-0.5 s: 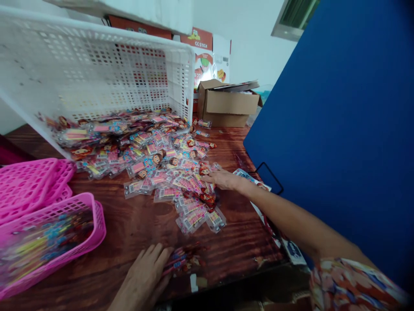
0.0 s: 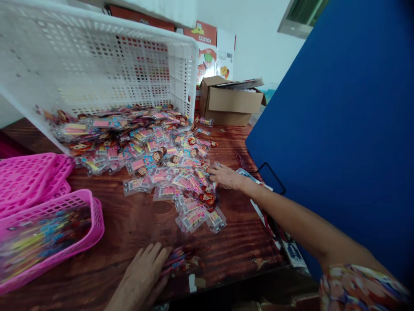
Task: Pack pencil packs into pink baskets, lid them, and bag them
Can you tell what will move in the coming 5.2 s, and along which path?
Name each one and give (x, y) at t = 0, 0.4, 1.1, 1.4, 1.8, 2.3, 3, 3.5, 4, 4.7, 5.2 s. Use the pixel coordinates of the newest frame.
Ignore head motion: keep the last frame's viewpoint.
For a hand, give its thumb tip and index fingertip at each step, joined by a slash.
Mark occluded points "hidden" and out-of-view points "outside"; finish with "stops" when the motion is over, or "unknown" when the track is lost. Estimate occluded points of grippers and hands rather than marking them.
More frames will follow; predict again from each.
handful of pencil packs: (208, 175) (215, 173) (207, 177) (213, 170) (199, 186) (186, 197) (182, 201) (181, 205) (181, 196) (178, 210) (179, 196)
right hand: (217, 182)/(210, 182) (216, 176)/(212, 167) (202, 186)/(207, 181) (206, 179)/(207, 173) (196, 194)/(197, 184) (191, 203)/(187, 197) (189, 200)/(186, 195) (190, 204)/(184, 201) (188, 201)/(182, 186) (186, 214)/(183, 204) (187, 204)/(184, 193)

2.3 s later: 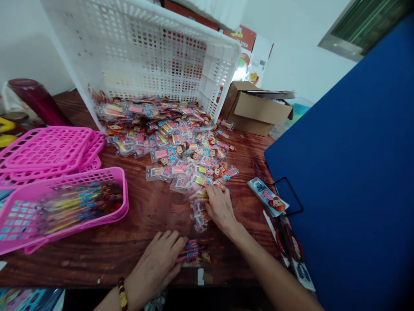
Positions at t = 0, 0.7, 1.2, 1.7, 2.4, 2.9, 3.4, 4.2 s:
stack of pencil packs: (193, 253) (194, 252) (195, 252) (194, 252) (194, 252) (193, 252) (190, 253) (176, 252)
handful of pencil packs: (204, 194) (199, 197) (198, 200) (199, 192) (194, 204) (197, 191) (193, 199) (169, 231)
left hand: (173, 260)/(188, 243) (175, 260)/(188, 242) (176, 259)/(188, 243) (175, 260)/(188, 241) (176, 259)/(188, 241) (176, 260)/(188, 241) (177, 260)/(188, 239) (162, 257)/(168, 235)
right hand: (208, 200)/(205, 194) (207, 198)/(204, 192) (207, 201)/(202, 198) (205, 198)/(201, 183) (201, 210)/(200, 200) (203, 200)/(202, 190) (203, 204)/(199, 186) (177, 234)/(165, 227)

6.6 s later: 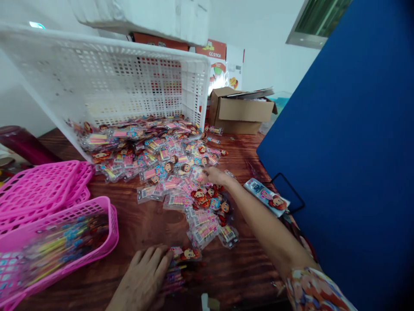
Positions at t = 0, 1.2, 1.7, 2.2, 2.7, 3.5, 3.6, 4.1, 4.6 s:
handful of pencil packs: (200, 175) (195, 182) (191, 190) (178, 177) (182, 171) (179, 170) (187, 157) (177, 185) (157, 228)
left hand: (153, 293)/(173, 252) (161, 293)/(176, 253) (163, 292)/(177, 254) (164, 293)/(177, 254) (166, 296)/(177, 255) (165, 297)/(177, 254) (165, 296)/(177, 254) (163, 296)/(176, 255) (167, 292)/(172, 258)
right hand: (203, 181)/(205, 175) (194, 189)/(198, 181) (190, 200)/(191, 190) (182, 184)/(183, 175) (187, 180)/(187, 171) (183, 178)/(183, 168) (186, 172)/(187, 162) (180, 196)/(183, 183) (166, 231)/(164, 217)

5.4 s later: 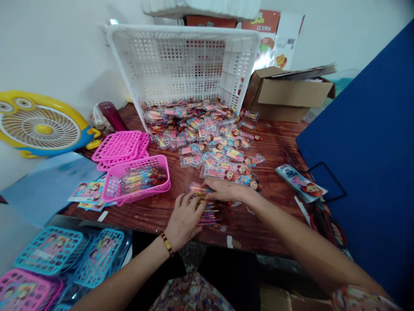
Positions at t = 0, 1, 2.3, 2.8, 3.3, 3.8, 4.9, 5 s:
pink plastic basket: (137, 179) (141, 179) (161, 207) (163, 207) (166, 203) (168, 202) stops
stack of pencil packs: (210, 213) (197, 208) (155, 201) (158, 203) (164, 198) (160, 195) (161, 200) (161, 199)
left hand: (200, 226)/(207, 203) (152, 165)/(152, 156) (134, 224)/(120, 208) (154, 217)/(143, 215) (158, 212)/(151, 206) (153, 209)/(151, 203) (150, 207)/(151, 210) (149, 208)/(150, 210)
right hand: (204, 198)/(201, 191) (206, 222)/(200, 197) (157, 215)/(167, 190) (161, 206)/(164, 180) (168, 205)/(173, 183) (158, 207)/(154, 188) (161, 204)/(162, 186) (161, 204)/(163, 186)

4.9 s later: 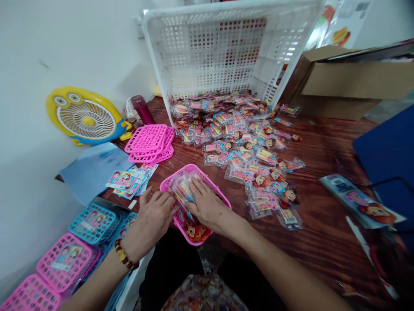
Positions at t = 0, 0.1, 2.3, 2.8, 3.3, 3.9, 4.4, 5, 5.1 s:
pink plastic basket: (194, 204) (194, 203) hidden (172, 169) stops
stack of pencil packs: (187, 199) (187, 198) (173, 167) stops
pile of loose pencil packs: (251, 155) (251, 155) (253, 164) (254, 165) (264, 165) (258, 155) (256, 152) (258, 148) (258, 148)
right hand: (187, 203)/(188, 184) (186, 203)/(188, 184) (244, 203)/(246, 186) (262, 167)/(264, 158) (282, 193)/(277, 182) (278, 189)/(276, 179) (273, 188)/(270, 175) (243, 193)/(246, 187) (236, 198)/(241, 187)

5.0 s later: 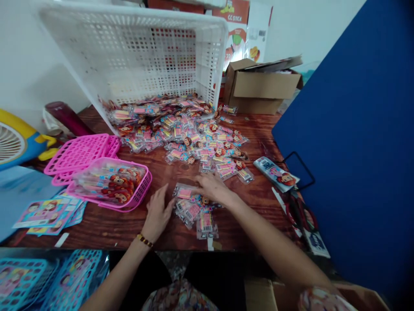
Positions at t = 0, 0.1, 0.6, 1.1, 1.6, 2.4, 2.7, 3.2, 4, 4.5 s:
small bunch of pink pencil packs: hidden hidden (224, 173) (238, 202) (225, 176) (197, 204) (199, 205) (188, 198) (203, 204) (190, 215)
left hand: (174, 199)/(170, 184) (177, 208)/(172, 192) (183, 207)/(181, 195) (219, 199)/(224, 195) (210, 192)/(211, 181) (191, 220)/(184, 210) (185, 216)/(179, 206) (173, 205)/(175, 202) (186, 218)/(187, 211) (175, 214)/(177, 198)
right hand: (193, 190)/(196, 183) (188, 196)/(193, 184) (224, 176)/(227, 172) (237, 206)/(245, 203) (220, 181)/(220, 174) (201, 206)/(197, 200) (206, 206)/(205, 202) (193, 198)/(187, 193) unknown

